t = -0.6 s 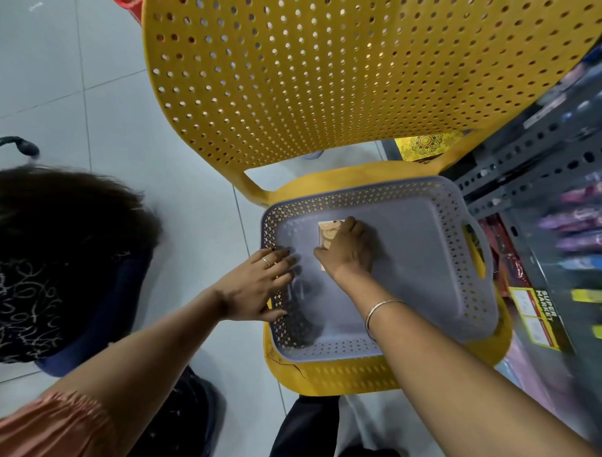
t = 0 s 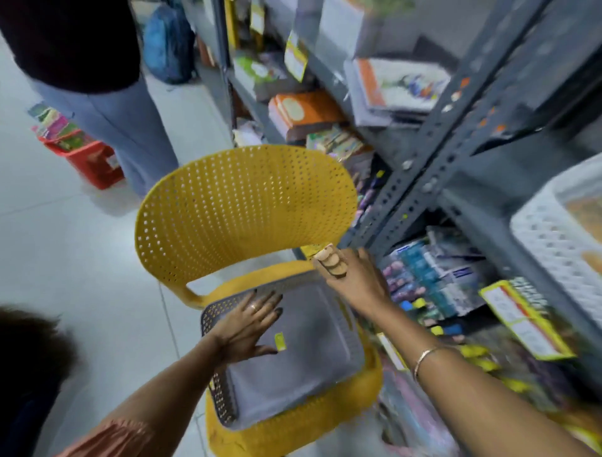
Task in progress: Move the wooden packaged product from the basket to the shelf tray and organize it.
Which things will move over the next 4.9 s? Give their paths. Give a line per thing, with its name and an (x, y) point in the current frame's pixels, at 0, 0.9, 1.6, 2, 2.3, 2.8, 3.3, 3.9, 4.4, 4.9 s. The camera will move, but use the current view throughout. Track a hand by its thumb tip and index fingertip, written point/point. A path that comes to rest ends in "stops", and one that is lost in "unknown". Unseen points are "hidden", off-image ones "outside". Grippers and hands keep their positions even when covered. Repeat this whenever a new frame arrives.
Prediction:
clear pack of oval wooden pieces: (330, 261) outside outside outside outside outside outside outside stops
left hand: (281, 346)/(270, 315) (516, 253)/(463, 221) (502, 243)/(499, 195) (592, 254)/outside (561, 253)/outside (561, 254)/outside (577, 270)/outside outside outside outside
right hand: (317, 268)/(336, 259) outside outside outside outside outside outside outside outside unknown

